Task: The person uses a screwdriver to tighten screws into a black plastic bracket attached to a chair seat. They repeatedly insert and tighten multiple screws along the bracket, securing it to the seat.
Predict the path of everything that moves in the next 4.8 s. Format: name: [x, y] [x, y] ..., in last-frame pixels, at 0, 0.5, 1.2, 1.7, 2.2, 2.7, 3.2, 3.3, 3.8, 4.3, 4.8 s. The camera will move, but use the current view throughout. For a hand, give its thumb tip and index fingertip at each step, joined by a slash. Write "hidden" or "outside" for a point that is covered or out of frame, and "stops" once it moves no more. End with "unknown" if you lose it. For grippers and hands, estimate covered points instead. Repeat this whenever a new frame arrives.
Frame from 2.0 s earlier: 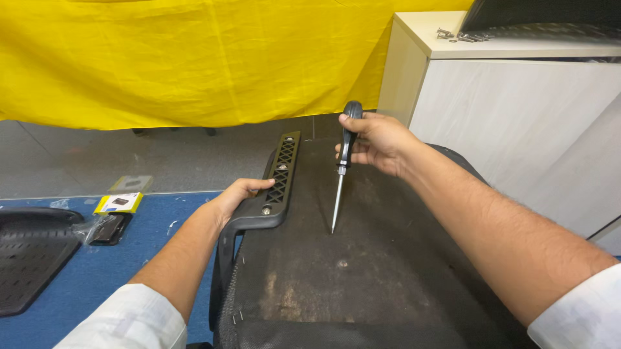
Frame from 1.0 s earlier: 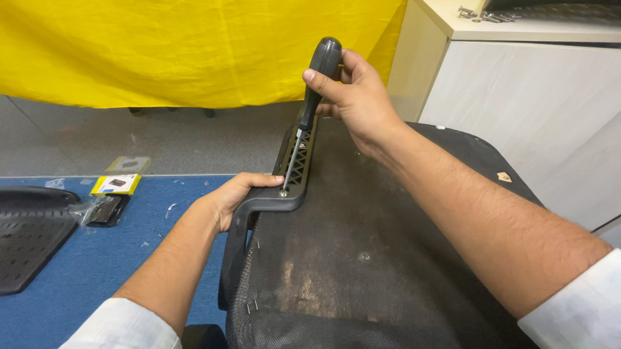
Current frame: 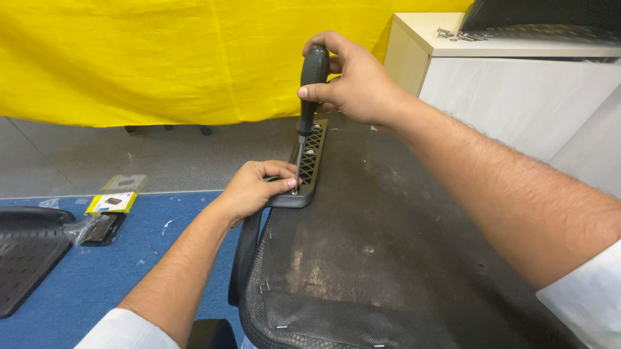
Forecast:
black-handled screwdriver: [308, 114] [306, 114] [299, 115] [290, 118] [305, 111] [308, 110] [301, 111] [300, 113] [300, 111] [303, 112] [296, 111]
left hand: [294, 183]/[297, 186] [293, 180]/[298, 179] [295, 183]/[300, 182] [297, 180]/[302, 180] [297, 177]/[305, 177] [297, 174]/[304, 176] [295, 175]/[305, 172] [296, 174]/[308, 172] [297, 170]/[307, 174] stops
right hand: [305, 94]/[306, 55] [301, 91]/[303, 55] [286, 90]/[291, 61] [271, 100]/[261, 70] [285, 77]/[314, 74] [290, 69]/[311, 65] [281, 89]/[297, 71] [284, 90]/[301, 73] [282, 86]/[297, 67] [287, 86]/[301, 73] [270, 79]/[275, 69]

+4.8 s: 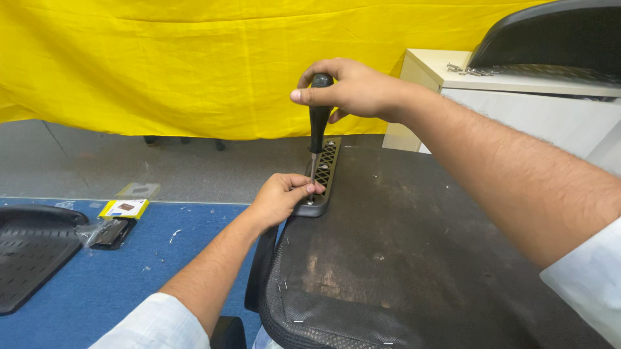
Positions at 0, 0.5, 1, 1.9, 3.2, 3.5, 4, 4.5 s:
left hand: [315, 187]/[322, 189] [319, 189]/[321, 189] [315, 176]/[324, 168] [319, 174]/[322, 171] [314, 172]/[326, 175] [318, 176]/[322, 178] [312, 166]/[323, 170] [314, 171]/[320, 173]
right hand: [300, 102]/[304, 95] [303, 97]/[307, 73] [300, 106]/[293, 83] [298, 98]/[300, 78] [318, 94]/[307, 75] [307, 92]/[309, 66] [309, 88]/[308, 62] [315, 90]/[311, 55]

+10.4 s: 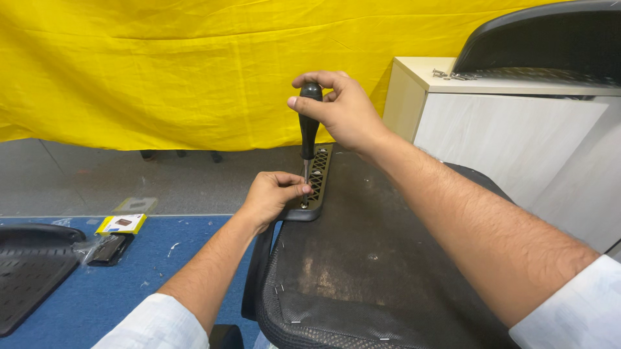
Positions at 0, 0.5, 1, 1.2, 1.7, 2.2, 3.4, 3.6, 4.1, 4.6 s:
left hand: [309, 188]/[311, 184] [305, 184]/[313, 185] [311, 191]/[309, 186] [307, 185]/[312, 183] [306, 189]/[309, 187] [312, 195]/[308, 191] [309, 182]/[312, 186] [302, 179]/[314, 184] [307, 185]/[309, 184] [302, 172]/[314, 184]
right hand: [295, 104]/[298, 88] [297, 105]/[301, 85] [297, 106]/[300, 88] [305, 95]/[302, 72] [310, 95]/[305, 77] [303, 101]/[308, 66] [301, 91]/[297, 81] [292, 97]/[296, 87] [301, 99]/[289, 87] [308, 94]/[294, 84]

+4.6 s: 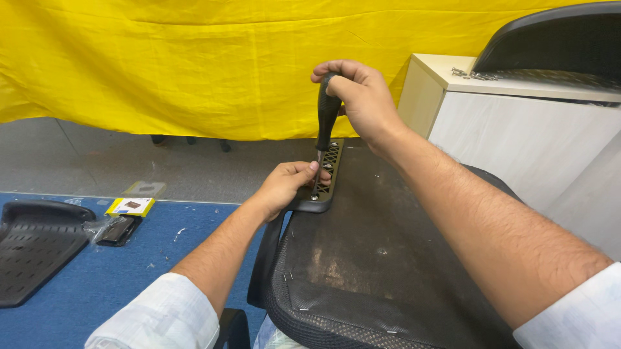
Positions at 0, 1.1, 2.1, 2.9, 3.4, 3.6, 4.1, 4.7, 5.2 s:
left hand: [317, 164]/[327, 176] [320, 171]/[329, 169] [312, 170]/[324, 168] [323, 183]/[321, 176] [319, 174]/[327, 173] [319, 175]/[323, 172] [316, 168]/[327, 169] [324, 177]/[323, 172] [316, 169]/[330, 168]
right hand: [329, 84]/[315, 73] [326, 82]/[317, 71] [331, 84]/[328, 64] [322, 97]/[323, 76] [317, 90]/[323, 75] [331, 79]/[328, 61] [331, 84]/[331, 59] [329, 86]/[316, 70] [333, 83]/[323, 65]

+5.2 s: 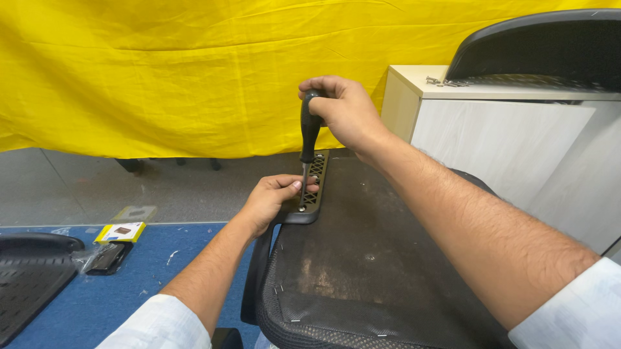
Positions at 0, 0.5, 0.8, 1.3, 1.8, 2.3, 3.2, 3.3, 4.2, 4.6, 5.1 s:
black-handled screwdriver: [309, 144] [305, 147] [301, 146] [303, 145] [305, 146] [305, 146] [306, 146] [307, 145] [306, 146] [305, 148] [336, 153]
left hand: [299, 183]/[312, 182] [307, 190]/[307, 185] [304, 186]/[311, 182] [304, 186]/[311, 181] [308, 190]/[309, 183] [303, 189]/[310, 187] [304, 187]/[313, 187] [305, 189]/[311, 190] [303, 185]/[311, 187] [306, 191]/[305, 188] [288, 204]/[300, 200]
right hand: [308, 102]/[298, 85] [302, 114]/[289, 94] [294, 116]/[294, 83] [293, 113]/[294, 89] [296, 111]/[298, 89] [295, 114]/[298, 94] [297, 109]/[297, 94] [298, 111]/[298, 94] [295, 107]/[299, 95] [291, 128]/[292, 99] [336, 131]/[344, 103]

